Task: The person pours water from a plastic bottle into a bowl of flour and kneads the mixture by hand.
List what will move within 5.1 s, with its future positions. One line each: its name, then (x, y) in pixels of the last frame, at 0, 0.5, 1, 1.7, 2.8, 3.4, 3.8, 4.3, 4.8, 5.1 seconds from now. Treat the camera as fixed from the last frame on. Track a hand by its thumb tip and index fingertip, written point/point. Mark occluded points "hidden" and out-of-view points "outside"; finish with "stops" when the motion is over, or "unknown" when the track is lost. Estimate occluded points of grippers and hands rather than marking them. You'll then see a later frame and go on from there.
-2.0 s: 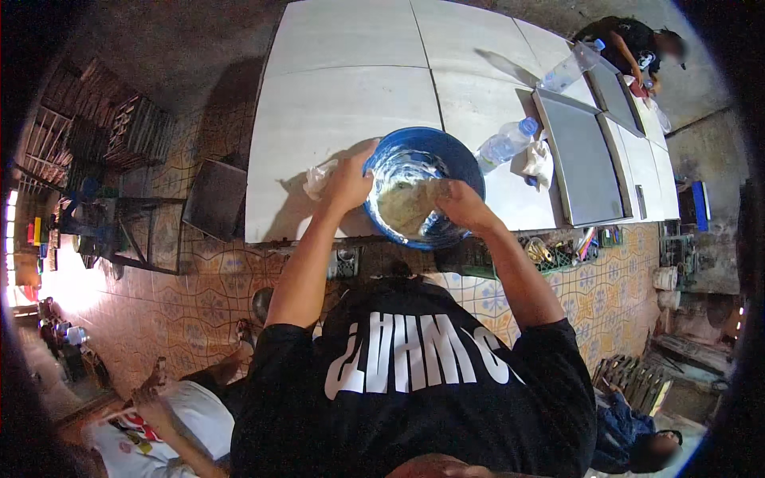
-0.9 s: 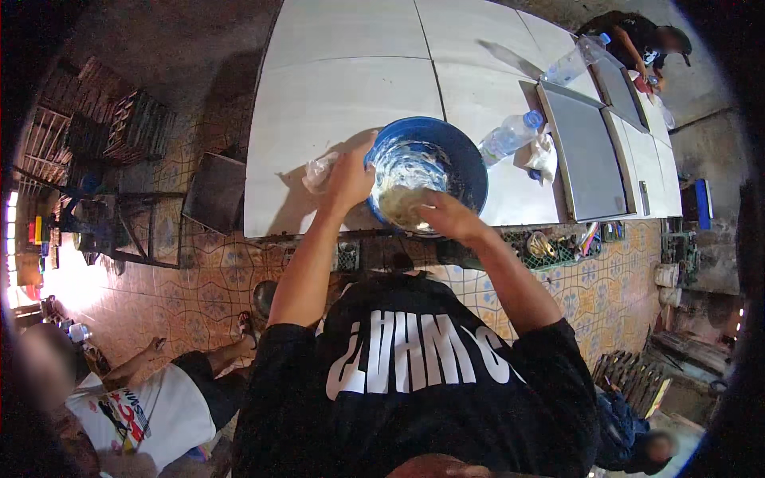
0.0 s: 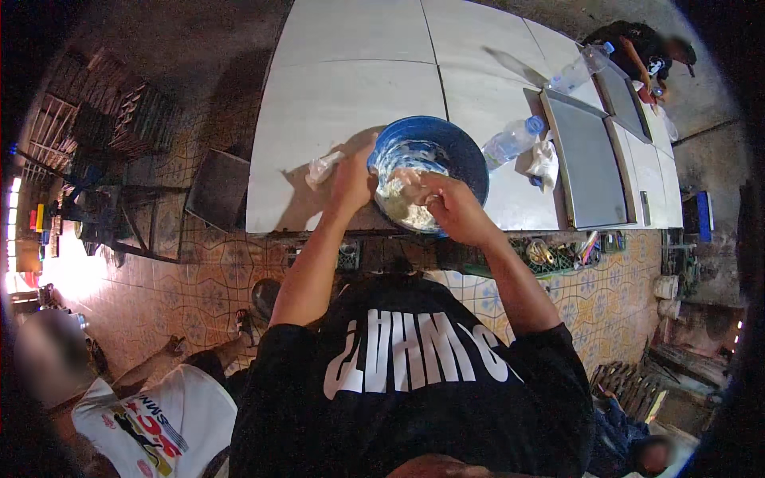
left hand: (375, 170)/(375, 132) (372, 170)/(372, 135) (374, 170)/(380, 137) (375, 172)/(377, 139) (372, 176)/(373, 141) (375, 174)/(377, 140) (374, 173)/(374, 137) (375, 174)/(378, 141) (377, 179)/(379, 143) (373, 182)/(353, 148)
right hand: (428, 204)/(411, 180) (438, 199)/(420, 181) (415, 205)/(408, 200) (426, 203)/(414, 200) (456, 222)/(436, 222) (404, 205)/(397, 195) (450, 239)/(427, 233) (427, 208)/(413, 203) (425, 212)/(407, 207) (425, 183)/(415, 174)

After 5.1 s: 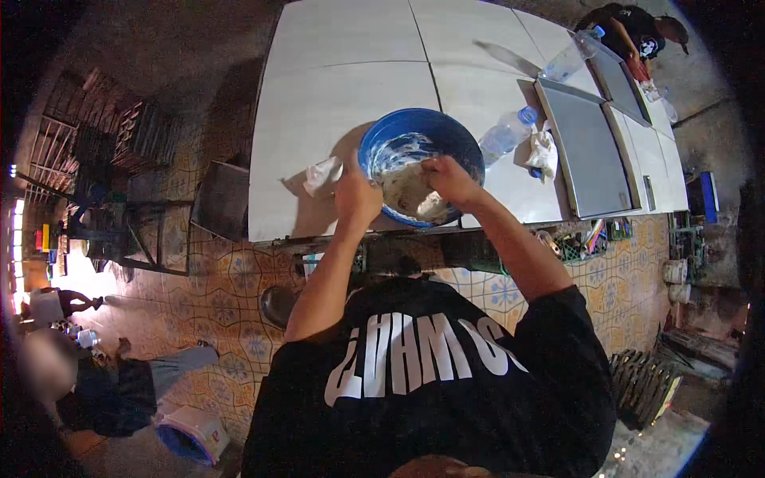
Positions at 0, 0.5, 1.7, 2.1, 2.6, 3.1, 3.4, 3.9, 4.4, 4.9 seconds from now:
blue plastic mixing bowl: (421, 168) (421, 177) (427, 180) (422, 174) (430, 180) (424, 180) (428, 180) stops
left hand: (373, 183)/(352, 150) (373, 179)/(358, 149) (375, 163)/(377, 139) (368, 169)/(361, 143) (375, 169)/(373, 145) (371, 165)/(371, 139) (375, 167)/(374, 140) (379, 166)/(379, 138) stops
right hand: (425, 181)/(415, 174) (414, 205)/(413, 186) (405, 192)/(398, 186) (436, 215)/(422, 208) (403, 188)/(406, 174) (448, 234)/(427, 229) (439, 223)/(422, 215) (450, 186)/(444, 173) (393, 204)/(395, 197) (444, 210)/(439, 201)

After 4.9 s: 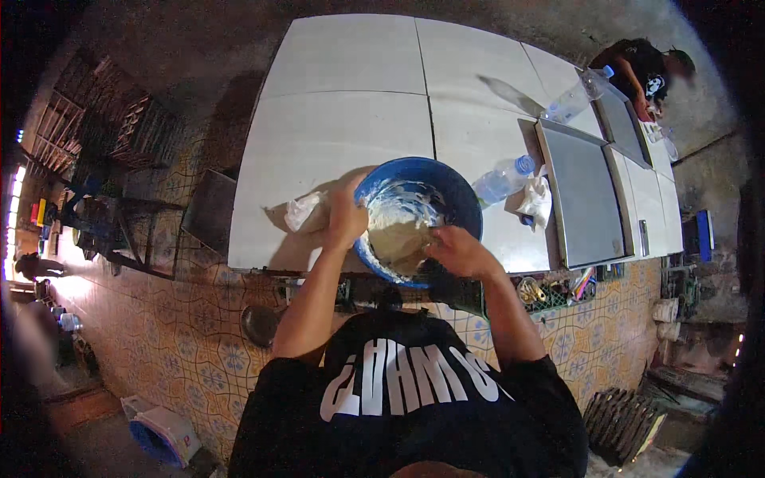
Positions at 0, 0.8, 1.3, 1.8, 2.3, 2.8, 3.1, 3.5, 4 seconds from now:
left hand: (363, 199)/(368, 173) (365, 195)/(371, 169) (364, 195)/(373, 169) (363, 196)/(370, 170) (369, 195)/(378, 171) (370, 194)/(376, 167) (367, 195)/(376, 166) (374, 194)/(384, 169) (368, 194)/(378, 171)
right hand: (426, 255)/(422, 245) (447, 281)/(421, 269) (403, 252)/(391, 241) (422, 262)/(414, 256) (395, 233)/(395, 213) (404, 276)/(399, 265) (444, 261)/(437, 248) (392, 239)/(392, 222) (398, 261)/(389, 252)

